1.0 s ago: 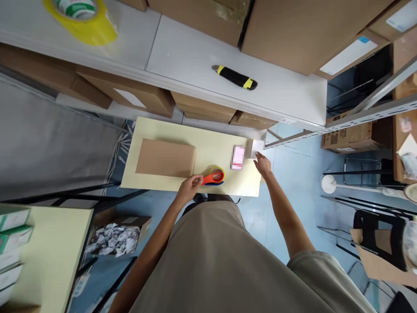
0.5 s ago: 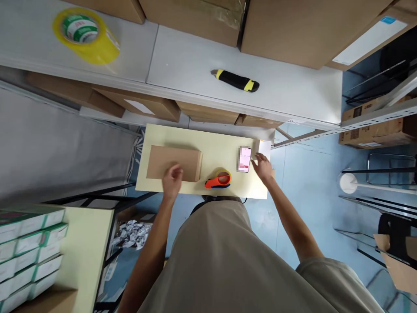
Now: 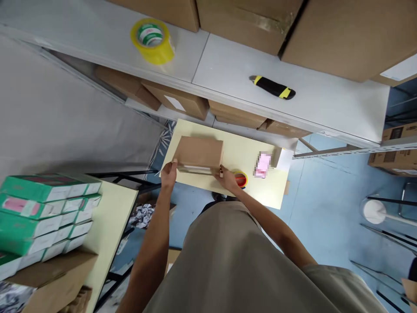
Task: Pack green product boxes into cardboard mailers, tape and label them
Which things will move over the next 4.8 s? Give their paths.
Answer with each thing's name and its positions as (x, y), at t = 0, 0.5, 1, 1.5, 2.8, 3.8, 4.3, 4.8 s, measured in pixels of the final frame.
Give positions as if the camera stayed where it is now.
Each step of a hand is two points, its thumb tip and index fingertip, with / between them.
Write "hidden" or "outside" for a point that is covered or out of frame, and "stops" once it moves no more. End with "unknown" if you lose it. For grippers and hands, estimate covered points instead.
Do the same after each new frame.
brown cardboard mailer box: (199, 155) (207, 155) (206, 159) (205, 163) stops
left hand: (178, 159)/(180, 162) (187, 159)/(186, 155) unknown
right hand: (214, 174)/(216, 167) (227, 155)/(228, 151) unknown

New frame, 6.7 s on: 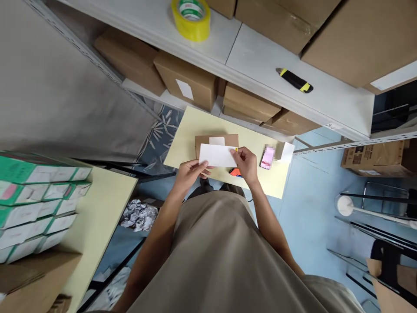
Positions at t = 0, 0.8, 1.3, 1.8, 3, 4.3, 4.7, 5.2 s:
white shipping label: (218, 156) (206, 144) (189, 156) (207, 144) (209, 145) (214, 147) (217, 149) (218, 150)
left hand: (210, 160)/(208, 164) (190, 159)/(194, 159) (185, 148)/(186, 144) (187, 154)/(190, 154) (187, 161)/(187, 161) (191, 165)/(192, 165) (194, 167)/(195, 166) (198, 168)/(198, 168)
right hand: (231, 149)/(235, 158) (198, 158)/(204, 165) (192, 172)/(206, 179) (225, 142)/(227, 147) (227, 141)/(231, 148) (232, 144)/(234, 150) (235, 145)/(236, 151) (237, 147)/(238, 153)

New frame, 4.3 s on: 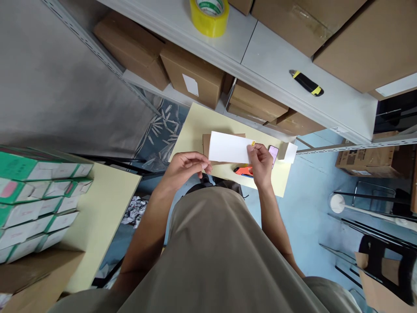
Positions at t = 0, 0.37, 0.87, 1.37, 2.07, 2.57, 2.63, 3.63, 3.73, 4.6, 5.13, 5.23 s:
white shipping label: (231, 148) (233, 150) (235, 151) (236, 151) (233, 151) (217, 164) (217, 164) (239, 155) (235, 157) (224, 158) (224, 149) (224, 148)
left hand: (209, 165)/(208, 165) (212, 167)/(211, 166) (217, 168)/(215, 168) (211, 162)/(212, 170) (213, 165)/(210, 167) (215, 166)/(211, 166) (215, 167)/(211, 167) (150, 108)/(144, 108) unknown
right hand: (250, 145)/(249, 151) (252, 147)/(251, 152) (254, 148)/(252, 154) (254, 148)/(252, 153) (251, 149)/(250, 155) (217, 166)/(216, 164) (214, 167)/(213, 167) (241, 160)/(239, 163) (237, 161)/(235, 163) (229, 164)/(227, 168) (233, 152)/(231, 154) (231, 148)/(230, 150)

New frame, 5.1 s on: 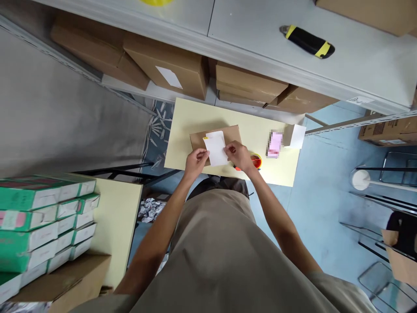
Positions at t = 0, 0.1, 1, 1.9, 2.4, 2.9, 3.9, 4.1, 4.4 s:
brown cardboard mailer box: (216, 144) (216, 144) (216, 144) (216, 144) (215, 147) (214, 144) (321, 184) (314, 176) (313, 164)
white shipping label: (216, 148) (216, 146) (216, 146) (215, 146) (216, 146) (214, 129) hidden hidden hidden
left hand: (210, 151)/(208, 154) (209, 147)/(208, 149) (209, 148)/(210, 150) (214, 158)/(213, 142) (217, 172)/(212, 153) (198, 160)/(185, 146) (318, 183)/(321, 171) (313, 176)/(316, 165) (300, 173)/(299, 169)
right hand: (225, 149)/(225, 151) (225, 144)/(224, 147) (225, 145)/(223, 145) (217, 151)/(219, 136) (230, 152)/(237, 139) (237, 152)/(240, 137) (318, 199)/(311, 197) (310, 190)/(302, 188) (300, 178)/(296, 178)

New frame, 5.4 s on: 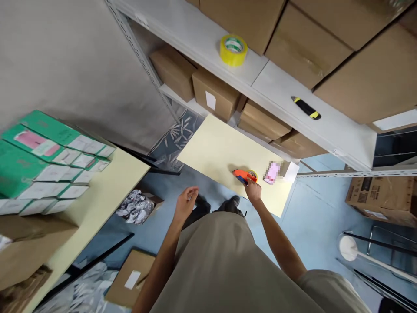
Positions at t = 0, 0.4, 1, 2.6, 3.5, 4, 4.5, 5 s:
orange and blue tape dispenser: (245, 176) (280, 101) (279, 86) hidden (277, 85) stops
green product box with pink picture: hidden hidden outside outside (169, 147) (192, 139) (206, 138) (197, 138)
left hand: (199, 190)/(198, 189) (207, 157)/(208, 156) (178, 164)/(181, 165) outside (167, 168)/(165, 156) (193, 135)/(190, 124) (198, 122)/(203, 124) (197, 159)/(196, 151)
right hand: (245, 184)/(246, 180) (274, 119)/(279, 114) (273, 91)/(283, 82) outside (194, 153)/(207, 139) (207, 162)/(208, 156) (214, 161)/(212, 159) (209, 158)/(210, 152)

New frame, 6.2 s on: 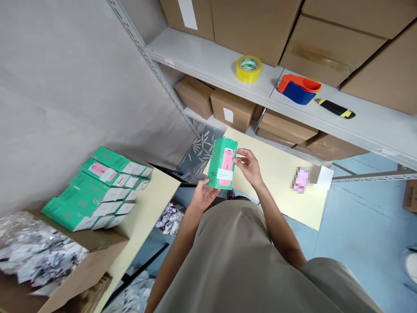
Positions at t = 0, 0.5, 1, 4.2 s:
green product box with pink picture: (223, 163) (235, 159) (231, 154) (228, 145)
left hand: (211, 178)/(214, 175) (224, 176)/(216, 165) (230, 175)/(218, 162) (178, 197)/(180, 192)
right hand: (233, 159)/(238, 152) (235, 154)/(242, 144) (239, 149)/(241, 144) (230, 135)/(235, 133)

